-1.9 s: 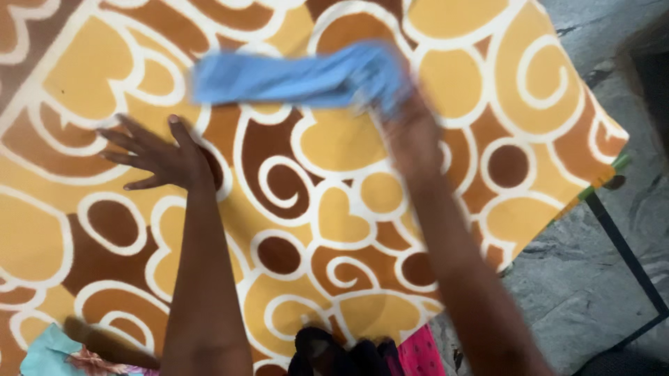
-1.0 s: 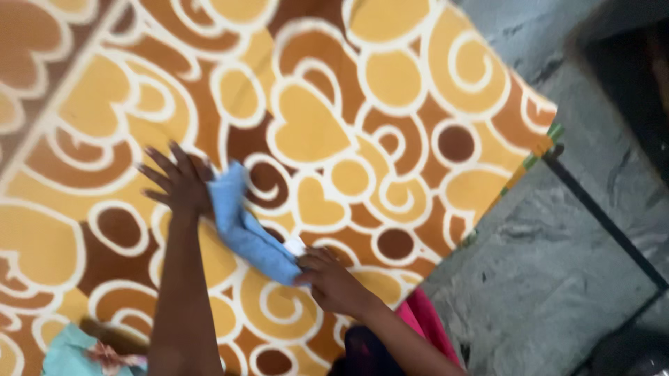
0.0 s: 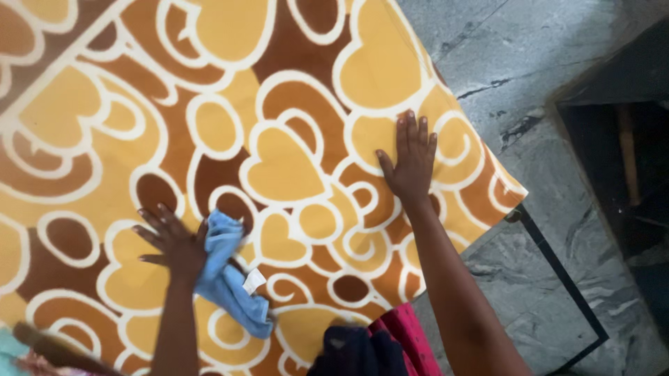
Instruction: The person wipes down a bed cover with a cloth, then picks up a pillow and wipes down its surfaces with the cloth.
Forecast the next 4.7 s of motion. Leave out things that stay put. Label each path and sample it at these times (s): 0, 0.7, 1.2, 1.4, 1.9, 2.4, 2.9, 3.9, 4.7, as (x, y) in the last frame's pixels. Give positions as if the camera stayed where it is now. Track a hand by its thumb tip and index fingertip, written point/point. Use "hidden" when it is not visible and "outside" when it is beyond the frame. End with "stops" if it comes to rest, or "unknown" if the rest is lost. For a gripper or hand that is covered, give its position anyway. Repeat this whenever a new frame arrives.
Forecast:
light blue cloth: (227, 279) (299, 265) (284, 238) (395, 199) (184, 211) (279, 169) (519, 132) (218, 120) (397, 150)
left hand: (209, 222)/(159, 206) (222, 251)/(219, 235) (136, 344)/(112, 355) (158, 332)/(124, 344) (116, 366)/(91, 364) (113, 360)/(96, 360) (239, 259)/(202, 244) (172, 311)/(120, 356) (181, 335)/(133, 344)
right hand: (378, 153)/(403, 119) (429, 209)/(470, 196) (267, 284)/(261, 259) (382, 212)/(380, 186) (202, 278)/(192, 245) (307, 180)/(304, 170) (526, 128)/(513, 117) (260, 124)/(260, 110) (382, 187)/(376, 174)

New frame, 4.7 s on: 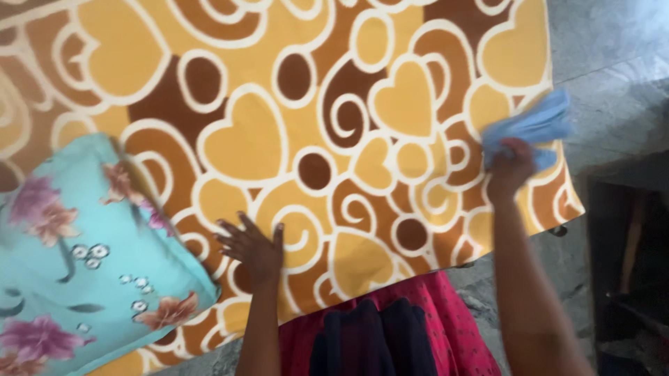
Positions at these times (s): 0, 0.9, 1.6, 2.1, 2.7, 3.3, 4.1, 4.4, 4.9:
light blue cloth: (528, 128) (253, 254) (395, 191) (531, 188) (506, 192) (436, 283) (415, 193) (486, 185) (562, 234)
left hand: (280, 225)/(235, 217) (232, 319)/(215, 303) (249, 296)/(224, 287) (282, 278)/(246, 266) (363, 302)/(366, 288) (372, 311)/(372, 308) (310, 270)/(282, 251) (281, 257)/(248, 244) (282, 256)/(252, 243)
right hand: (503, 154)/(504, 142) (255, 295)/(231, 280) (413, 209)/(406, 201) (540, 209)/(558, 193) (480, 225)/(493, 193) (447, 294)/(426, 281) (415, 224)/(406, 195) (497, 207)/(500, 193) (557, 234)/(585, 228)

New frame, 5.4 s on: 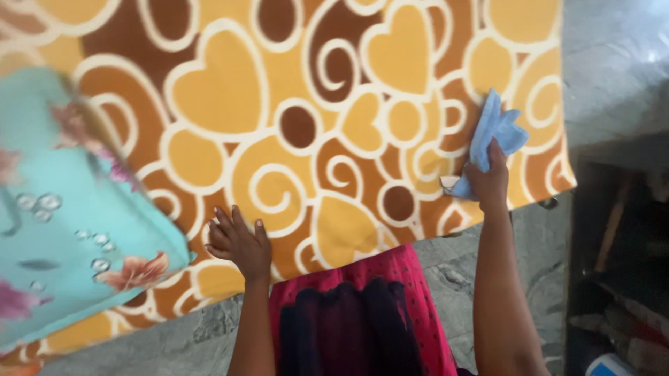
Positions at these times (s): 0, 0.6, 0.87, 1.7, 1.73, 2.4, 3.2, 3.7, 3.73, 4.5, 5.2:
light blue cloth: (491, 139) (324, 81) (248, 80) (231, 219) (236, 221) (367, 240) (409, 147) (304, 176) (301, 172) (196, 171) (79, 123)
left hand: (260, 220)/(235, 207) (240, 244)/(208, 232) (257, 252)/(207, 230) (275, 263)/(225, 227) (275, 263)/(225, 226) (276, 267)/(226, 238) (211, 327)/(185, 328) (161, 321)/(136, 326) (154, 322)/(130, 327) (64, 348)/(48, 359) outside
right hand: (469, 165)/(494, 139) (311, 120)/(324, 87) (234, 124)/(235, 85) (240, 249)/(227, 238) (246, 249)/(234, 240) (370, 257)/(371, 249) (382, 174)/(398, 152) (313, 200)/(313, 171) (306, 198)/(310, 168) (218, 177)/(207, 163) (98, 182)/(78, 156)

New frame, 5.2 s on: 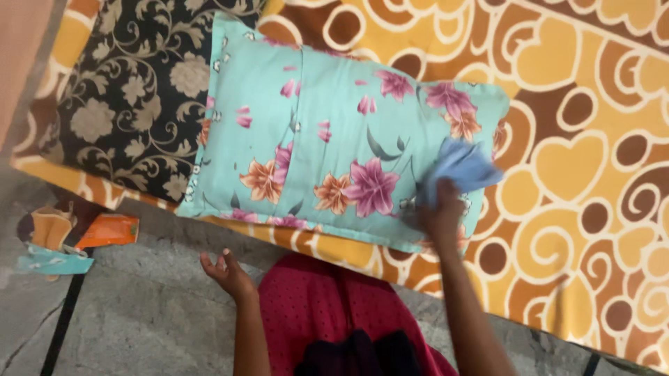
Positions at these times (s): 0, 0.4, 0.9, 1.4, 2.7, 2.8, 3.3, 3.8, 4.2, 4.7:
light blue cloth: (460, 170) (341, 231) (451, 171) (460, 142) (479, 157) (477, 157) (503, 168) outside (448, 175) outside
turquoise floral pillow: (334, 141) (334, 141) (334, 141) (334, 141) (350, 154) (352, 158) (368, 138) (504, 47) (456, 96) (435, 110)
left hand: (225, 251)/(201, 256) (276, 201)/(232, 194) (309, 196)/(252, 181) (297, 195)/(246, 177) (270, 151)/(251, 133) (273, 155)/(256, 136) (308, 171)/(296, 119) (395, 152)/(396, 60) (376, 94)/(370, 46) (369, 110)/(368, 78)
right hand: (423, 203)/(433, 183) (382, 223)/(367, 203) (500, 179)/(498, 166) (493, 146)/(498, 137) (465, 183)/(475, 177) (463, 184)/(472, 176) (511, 186)/(521, 165) outside (467, 194)/(463, 181) (646, 220)/outside

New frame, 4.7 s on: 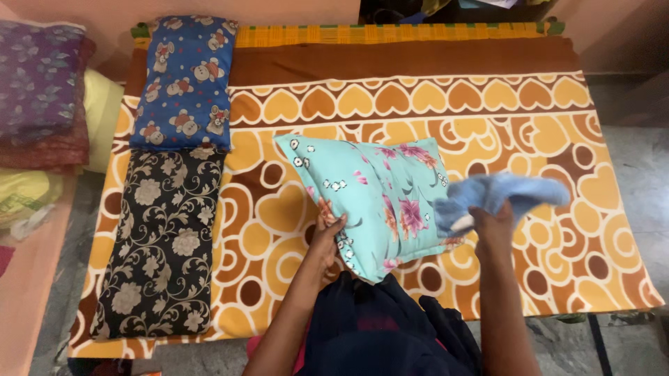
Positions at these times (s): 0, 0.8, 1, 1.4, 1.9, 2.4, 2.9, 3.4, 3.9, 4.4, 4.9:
light blue cloth: (493, 198) (442, 223) (521, 234) (413, 187) (346, 217) (579, 213) (362, 241) (488, 227) (626, 232) (540, 236) (438, 209)
turquoise floral pillow: (374, 204) (379, 194) (380, 194) (374, 190) (373, 169) (377, 188) (381, 181) (363, 207) (489, 172) (402, 190) (392, 198)
left hand: (343, 218)/(333, 204) (354, 216)/(353, 211) (356, 219)/(354, 213) (360, 216)/(358, 212) (346, 209)/(345, 196) (345, 198)/(347, 194) (333, 188)/(339, 192) (298, 190)/(302, 197) (477, 118)/(481, 131) (410, 144)/(399, 158) (387, 186)/(399, 177)
right hand: (475, 206)/(481, 191) (500, 254)/(491, 240) (558, 235)/(549, 226) (441, 223)/(429, 198) (410, 205)/(400, 194) (563, 196)/(576, 179) (396, 232)/(382, 211) (523, 211)/(517, 191) outside (593, 219)/(586, 190) (413, 184)/(449, 124)

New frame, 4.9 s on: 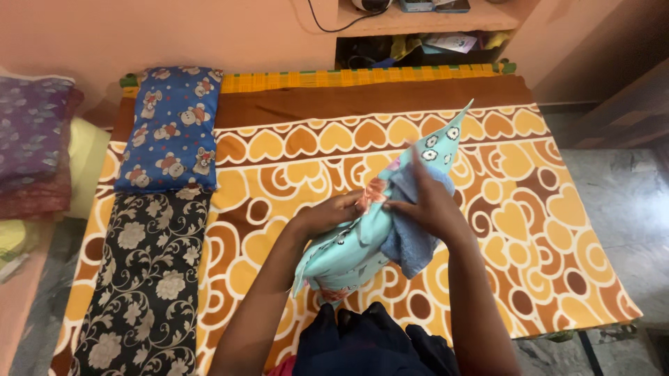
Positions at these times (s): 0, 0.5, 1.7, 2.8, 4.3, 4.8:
light blue cloth: (414, 225) (404, 212) (423, 220) (432, 199) (611, 201) (375, 237)
turquoise floral pillow: (371, 219) (364, 214) (353, 197) (369, 204) (372, 189) (390, 175)
left hand: (365, 209)/(377, 201) (320, 275)/(323, 204) (269, 174)/(274, 170) (331, 199)/(334, 198) (313, 197)/(330, 198) (305, 198)/(319, 201)
right hand: (389, 205)/(412, 148) (390, 179)/(400, 175) (437, 188)/(443, 187) (408, 197)/(435, 162) (522, 185)/(558, 164) (447, 329)/(402, 271)

